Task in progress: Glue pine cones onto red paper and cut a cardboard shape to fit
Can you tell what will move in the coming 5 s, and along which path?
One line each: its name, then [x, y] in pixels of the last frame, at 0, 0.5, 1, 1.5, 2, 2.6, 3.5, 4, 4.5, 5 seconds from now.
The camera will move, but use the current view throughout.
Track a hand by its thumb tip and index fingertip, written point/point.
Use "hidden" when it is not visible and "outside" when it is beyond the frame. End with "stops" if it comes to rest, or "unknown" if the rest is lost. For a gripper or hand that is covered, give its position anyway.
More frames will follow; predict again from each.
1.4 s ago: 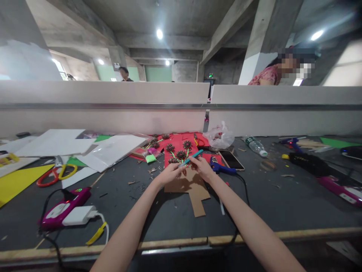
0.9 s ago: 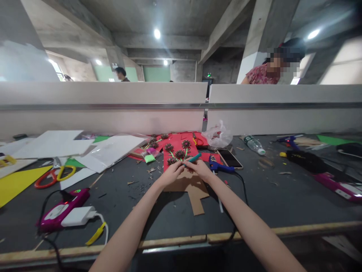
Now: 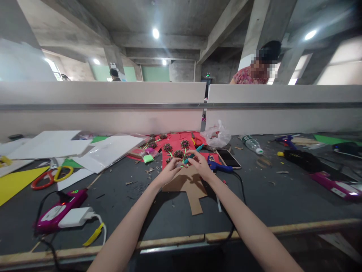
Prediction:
teal pen: [192, 155] [193, 157] [193, 157] [192, 158] [200, 161] [198, 171] [197, 168] [198, 167] [198, 167] [197, 160]
left hand: [183, 168]/[183, 162] [185, 166]/[182, 165] [182, 166]/[181, 166] [182, 162]/[181, 164] [159, 163]/[159, 162] [162, 169]/[165, 169] [171, 173]/[166, 175] [171, 172]/[168, 174] [169, 174]/[167, 174] [169, 175]/[166, 174]
right hand: [189, 160]/[185, 155] [188, 163]/[184, 159] [186, 164]/[180, 160] [185, 163]/[181, 158] [199, 162]/[198, 161] [201, 170]/[197, 168] [199, 168]/[196, 164] [201, 166]/[198, 164] [200, 167]/[197, 165] [195, 157]/[197, 156]

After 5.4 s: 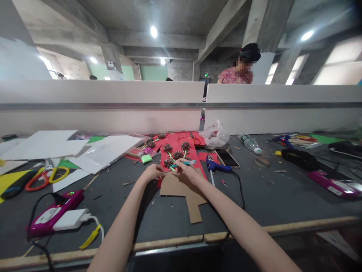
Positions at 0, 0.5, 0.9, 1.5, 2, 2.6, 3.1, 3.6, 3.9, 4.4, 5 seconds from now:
teal pen: [183, 164] [182, 169] [181, 169] [183, 166] [201, 166] [189, 163] [182, 169] stops
right hand: [177, 162]/[176, 166] [176, 168]/[176, 171] [176, 169]/[176, 173] [178, 163]/[176, 163] [196, 176]/[199, 168] [184, 158]/[184, 162] [178, 167]/[178, 167] [178, 170]/[177, 171] stops

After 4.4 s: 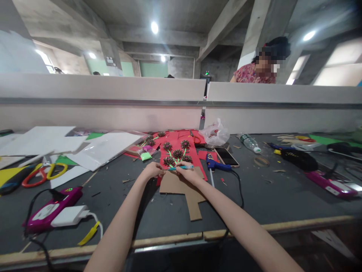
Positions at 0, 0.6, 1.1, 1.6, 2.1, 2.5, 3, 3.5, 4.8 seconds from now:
teal pen: [181, 168] [181, 168] [181, 168] [184, 164] [206, 156] [204, 157] stops
right hand: [176, 168]/[176, 170] [176, 168]/[176, 171] [176, 169]/[176, 170] [182, 160]/[179, 161] [196, 157]/[200, 159] [195, 160]/[198, 163] stops

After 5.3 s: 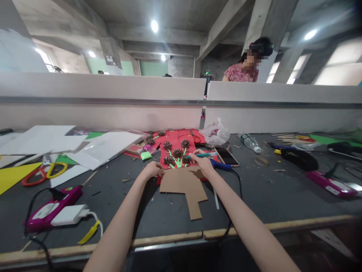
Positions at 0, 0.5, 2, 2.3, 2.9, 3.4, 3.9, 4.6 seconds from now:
teal pen: [199, 156] [182, 168] [176, 173] [177, 173] [177, 173] [176, 174] [176, 174] [216, 151]
right hand: [190, 154]/[194, 156] [177, 164]/[179, 169] [170, 172]/[174, 173] [171, 172]/[173, 174] [171, 172]/[173, 174] [170, 172]/[173, 175] [171, 174]/[173, 175] [203, 149]/[205, 150]

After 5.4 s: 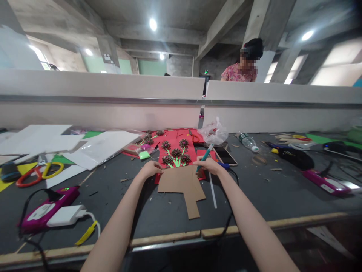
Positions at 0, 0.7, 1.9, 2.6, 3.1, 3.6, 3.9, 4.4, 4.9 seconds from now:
teal pen: [204, 158] [198, 158] [183, 169] [181, 172] [181, 171] [181, 172] [181, 172] [188, 167] [188, 169]
right hand: [193, 164]/[201, 164] [188, 168]/[189, 166] [174, 174]/[174, 175] [172, 176]/[173, 177] [171, 177]/[173, 178] [171, 177]/[172, 177] [171, 177]/[173, 178] [178, 170]/[180, 170] [177, 170]/[182, 173]

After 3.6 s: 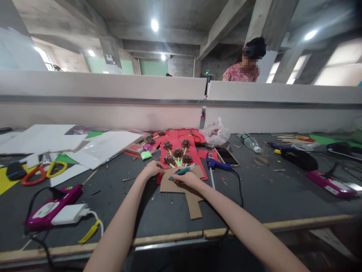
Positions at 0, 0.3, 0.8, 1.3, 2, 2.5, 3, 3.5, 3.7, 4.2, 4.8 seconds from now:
teal pen: [183, 172] [183, 171] [190, 167] [190, 169] [188, 171] [197, 163] [204, 163] [194, 170] [194, 171] [193, 171] [197, 169]
right hand: [172, 177]/[174, 177] [173, 177]/[175, 177] [180, 170]/[182, 170] [178, 170]/[184, 172] [177, 172]/[183, 173] [186, 163]/[191, 166] [191, 165]/[196, 165] [184, 172]/[186, 173] [184, 172]/[186, 174] [185, 172]/[186, 174] [189, 169]/[191, 172]

